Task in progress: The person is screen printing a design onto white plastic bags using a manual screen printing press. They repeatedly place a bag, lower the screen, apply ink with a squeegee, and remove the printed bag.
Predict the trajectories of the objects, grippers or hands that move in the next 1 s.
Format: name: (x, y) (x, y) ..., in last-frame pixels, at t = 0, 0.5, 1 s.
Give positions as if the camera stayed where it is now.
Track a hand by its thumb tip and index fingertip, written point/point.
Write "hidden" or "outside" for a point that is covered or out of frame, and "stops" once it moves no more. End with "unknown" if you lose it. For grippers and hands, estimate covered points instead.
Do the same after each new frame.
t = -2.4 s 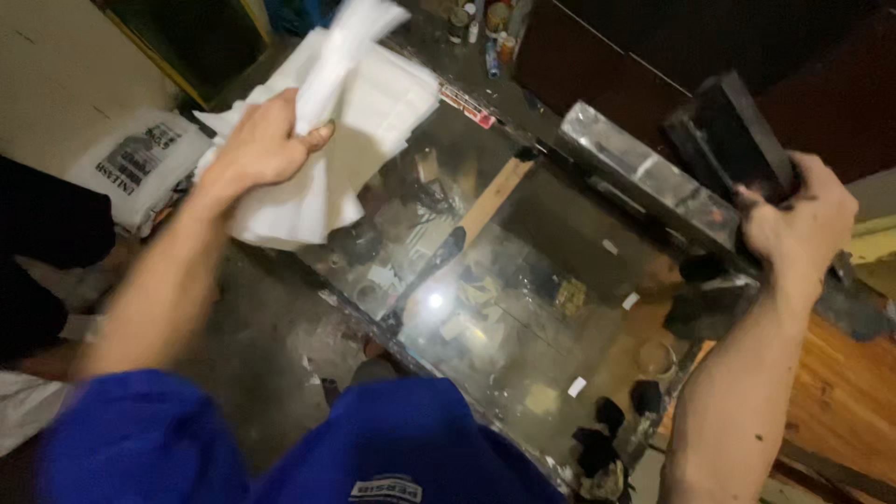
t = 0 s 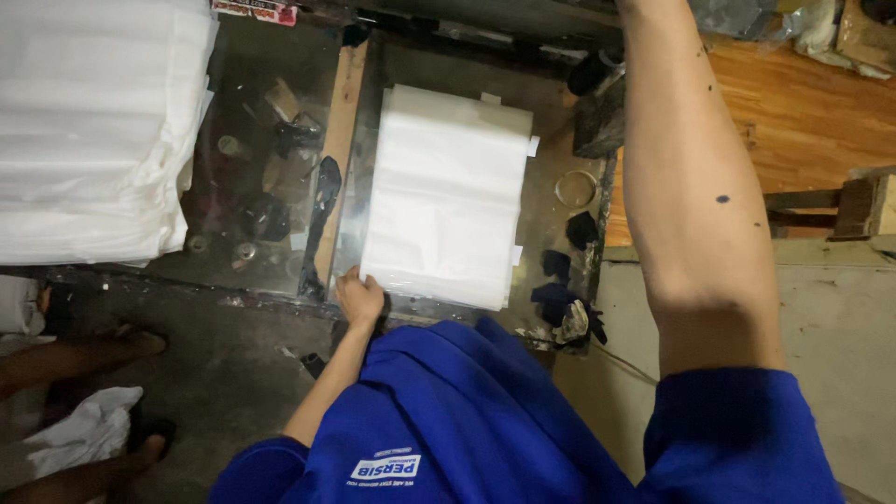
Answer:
left hand: (369, 276)/(359, 266) (383, 267)/(359, 267) (408, 154)/(385, 152)

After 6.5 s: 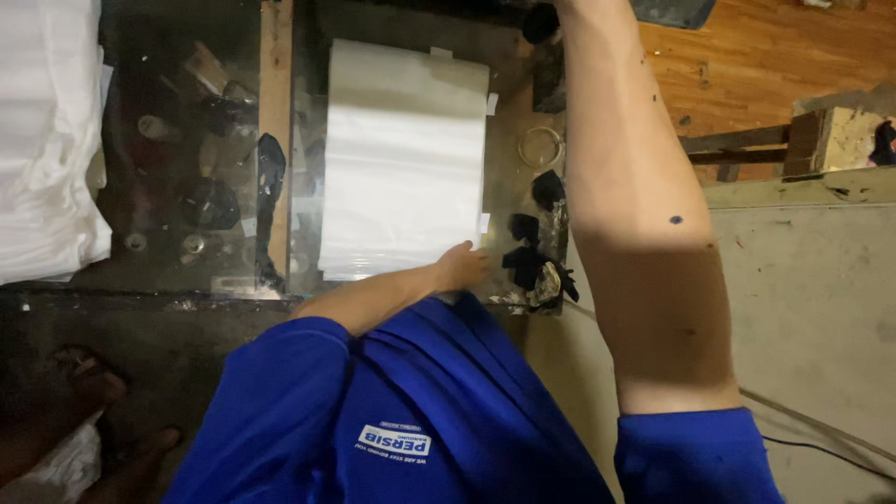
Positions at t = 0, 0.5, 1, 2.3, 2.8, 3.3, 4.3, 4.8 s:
small stack of white plastic bags: (406, 161) (406, 164) (401, 179) (404, 176) (389, 272) stops
hinged screen printing frame: hidden hidden outside hidden (381, 114) (404, 134) (395, 122) (394, 123)
ink-stained squeegee: hidden hidden outside hidden (407, 188) (431, 9) (404, 223) (402, 12)
left hand: (479, 270)/(482, 272) (494, 272)/(493, 273) (467, 247)/(479, 242) (361, 261)/(315, 209) (337, 245)/(311, 209) (336, 263)/(324, 243) (337, 256)/(315, 236) (333, 259)/(321, 241)

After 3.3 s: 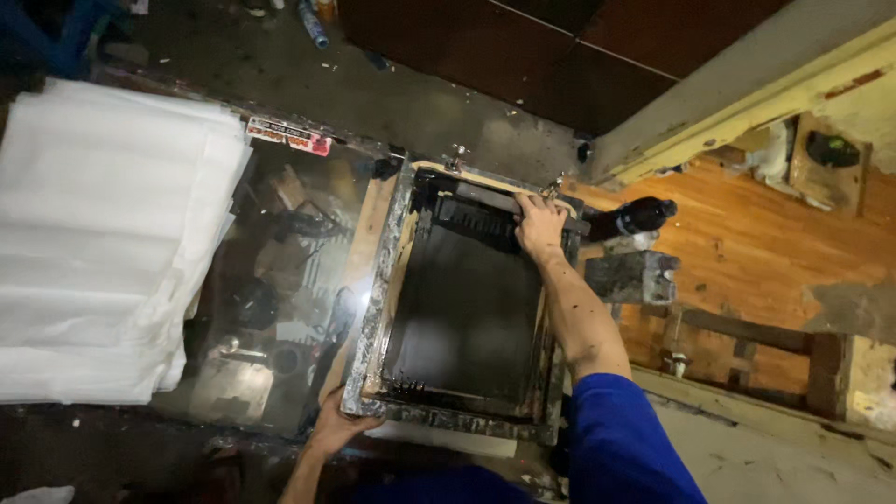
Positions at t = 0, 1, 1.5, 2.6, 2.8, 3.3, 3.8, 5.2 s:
hinged screen printing frame: (465, 301) (463, 298) (460, 295) (458, 294) (460, 296) (552, 270) (584, 183) (469, 286)
ink-stained squeegee: (507, 207) (452, 386) (481, 204) (474, 261) (465, 372) (684, 244) (686, 158) (459, 386)
printed translucent plastic bag: hidden hidden hidden hidden hidden (466, 335) (319, 313) hidden
left hand: (382, 419)/(372, 392) (388, 415)/(366, 383) (382, 416)/(372, 392) (379, 408)/(349, 397) (381, 409)/(353, 398) (403, 382)/(395, 376) (201, 348)/(193, 321) (376, 401)/(345, 377)
right hand: (519, 227)/(515, 201) (480, 391)/(468, 371) (496, 223)/(497, 197) (485, 287)/(486, 255) (467, 385)/(473, 364) (668, 283)/(700, 236) (688, 137)/(763, 114) (468, 405)/(468, 365)

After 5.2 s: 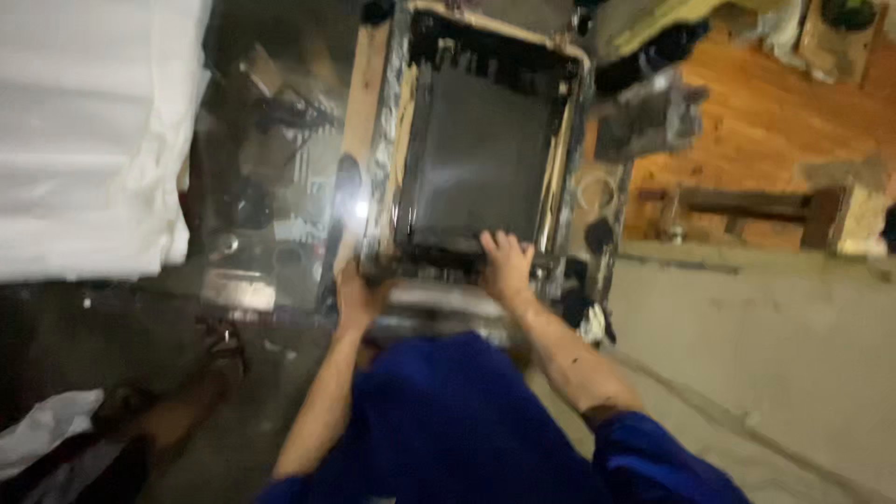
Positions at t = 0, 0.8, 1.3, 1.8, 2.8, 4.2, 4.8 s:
hinged screen printing frame: (483, 154) (485, 153) (601, 25) (530, 94) (470, 151) hidden (472, 143)
ink-stained squeegee: (476, 260) (485, 252) outside (600, 13) (490, 66) hidden (474, 230)
printed translucent plastic bag: hidden hidden (471, 192) (284, 172) (248, 149) hidden hidden
printed translucent plastic bag: hidden hidden hidden hidden hidden (304, 179) (231, 182)
left hand: (396, 276)/(361, 257) (399, 269)/(379, 257) (423, 253)/(420, 255) (175, 226)/(152, 192) (347, 256)/(356, 264) (180, 167)/(173, 161) (358, 252)/(364, 254)
right hand: (486, 278)/(484, 239) (496, 266)/(493, 238) (721, 18)/outside unknown

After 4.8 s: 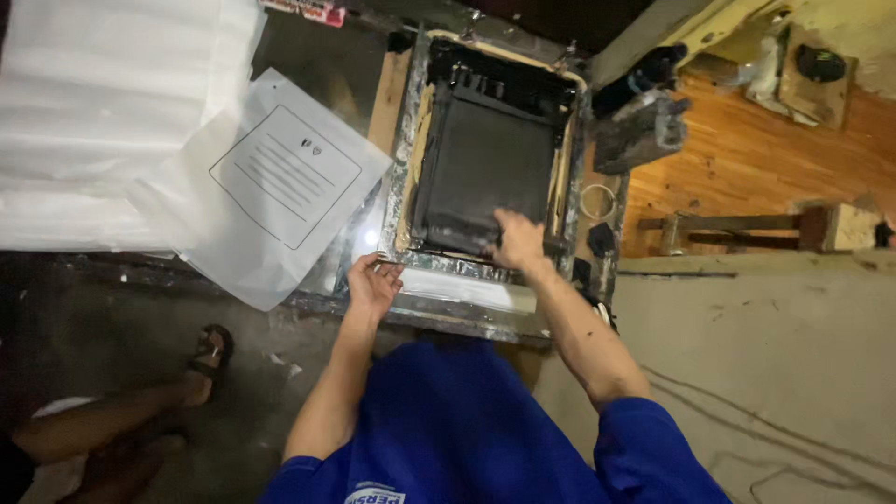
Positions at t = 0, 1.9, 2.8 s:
hinged screen printing frame: (483, 161) outside (479, 163)
ink-stained squeegee: (484, 239) outside (492, 137)
printed translucent plastic bag: hidden (296, 144) (95, 314)
left hand: (376, 258)/(382, 261) (188, 174)/(196, 145) (368, 256)/(374, 265)
right hand: (494, 258)/(494, 218) outside (503, 165)/(504, 132)

